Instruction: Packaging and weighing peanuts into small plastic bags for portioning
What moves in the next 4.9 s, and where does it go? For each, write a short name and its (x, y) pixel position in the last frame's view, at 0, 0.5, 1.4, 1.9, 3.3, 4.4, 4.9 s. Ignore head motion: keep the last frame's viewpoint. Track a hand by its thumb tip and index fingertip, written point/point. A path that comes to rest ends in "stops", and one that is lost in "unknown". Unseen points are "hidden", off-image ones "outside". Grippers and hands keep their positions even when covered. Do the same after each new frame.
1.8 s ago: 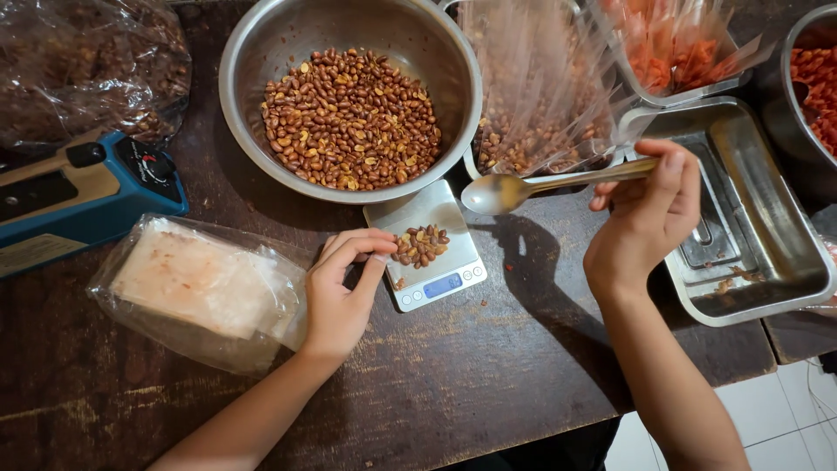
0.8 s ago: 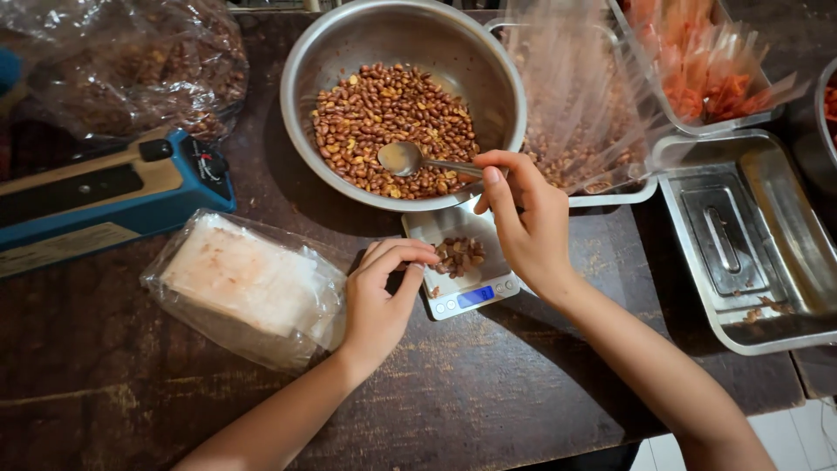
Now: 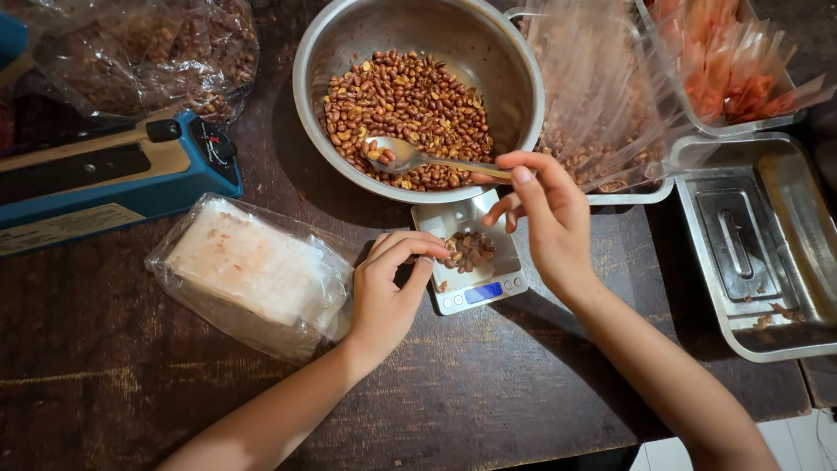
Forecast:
metal spoon: (442, 162) (494, 185) (620, 205) (583, 227) (626, 215) (470, 174) (474, 137)
right hand: (521, 169)/(500, 159) (597, 191)/(575, 180) (732, 185)/(700, 182) (680, 214)/(645, 204) (752, 194)/(712, 188) (531, 218)/(538, 177) (505, 259)/(522, 255)

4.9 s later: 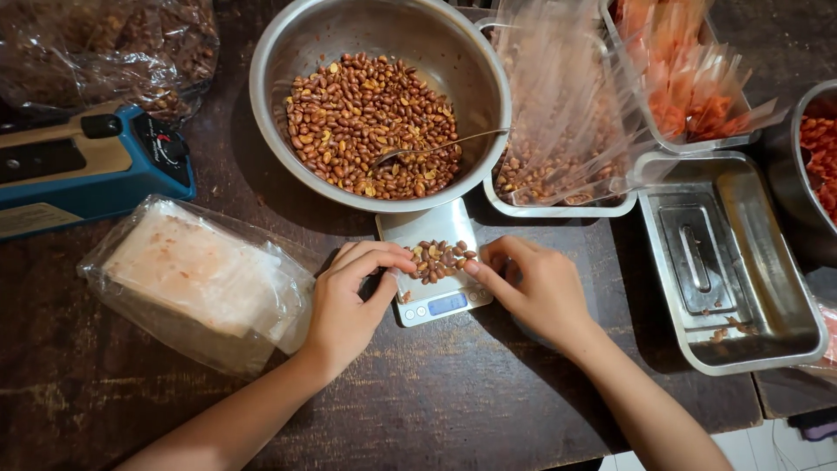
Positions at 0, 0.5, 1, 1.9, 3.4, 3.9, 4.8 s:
small clear bag of peanuts: (439, 259) (443, 260) (450, 296) (442, 293) (438, 301) stops
left hand: (390, 271)/(412, 272) (402, 275)/(413, 270) (438, 301)/(409, 256) (437, 313)/(425, 289) (401, 294)/(424, 257) (423, 292)/(433, 273) (435, 305)/(437, 289)
right hand: (470, 270)/(488, 266) (495, 255)/(493, 248) (493, 302)/(483, 308) (457, 299)/(459, 292) (471, 290)/(453, 291) (464, 294)/(455, 256) (452, 305)/(449, 295)

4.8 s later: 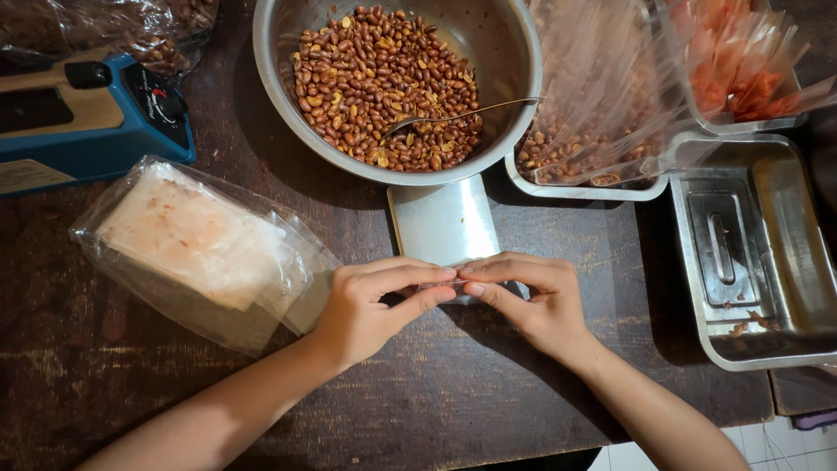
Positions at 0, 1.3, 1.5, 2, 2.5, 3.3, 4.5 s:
small clear bag of peanuts: (458, 284) (443, 273) (444, 273) (444, 270) (451, 276) (574, 179) (562, 42)
metal tray of bagged peanuts: (587, 96) (589, 94) (590, 104) (591, 124) stops
left hand: (449, 289)/(452, 272) (443, 279)/(443, 261) (439, 276)/(443, 259) (436, 271)/(440, 258) (436, 282)/(446, 266) (414, 273)/(447, 271) (402, 246)/(437, 270)
right hand: (466, 290)/(463, 279) (549, 195)/(558, 188) (543, 206)/(557, 201) (533, 230)/(553, 223) (471, 286)/(467, 276) (595, 178)/(598, 174) (539, 26)/outside

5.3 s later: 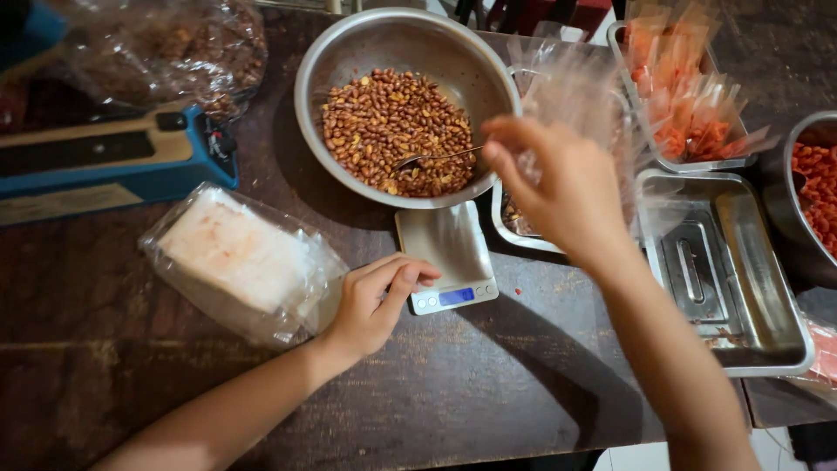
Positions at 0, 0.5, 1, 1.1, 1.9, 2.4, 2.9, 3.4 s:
small empty clear plastic bag: hidden hidden (315, 276) (315, 276) (461, 250) (452, 247) (444, 252) (456, 254)
left hand: (413, 272)/(436, 275) (366, 311)/(361, 303) (315, 332)/(327, 305) (323, 313)/(323, 300) (453, 239)/(467, 242) (443, 257)/(446, 250) stops
right hand: (490, 151)/(483, 135) (404, 261)/(400, 249) (380, 293)/(374, 283) (382, 294)/(376, 284) (484, 258)/(484, 242) (467, 250)/(478, 243) (459, 269)/(459, 256) (524, 273)/(524, 261)

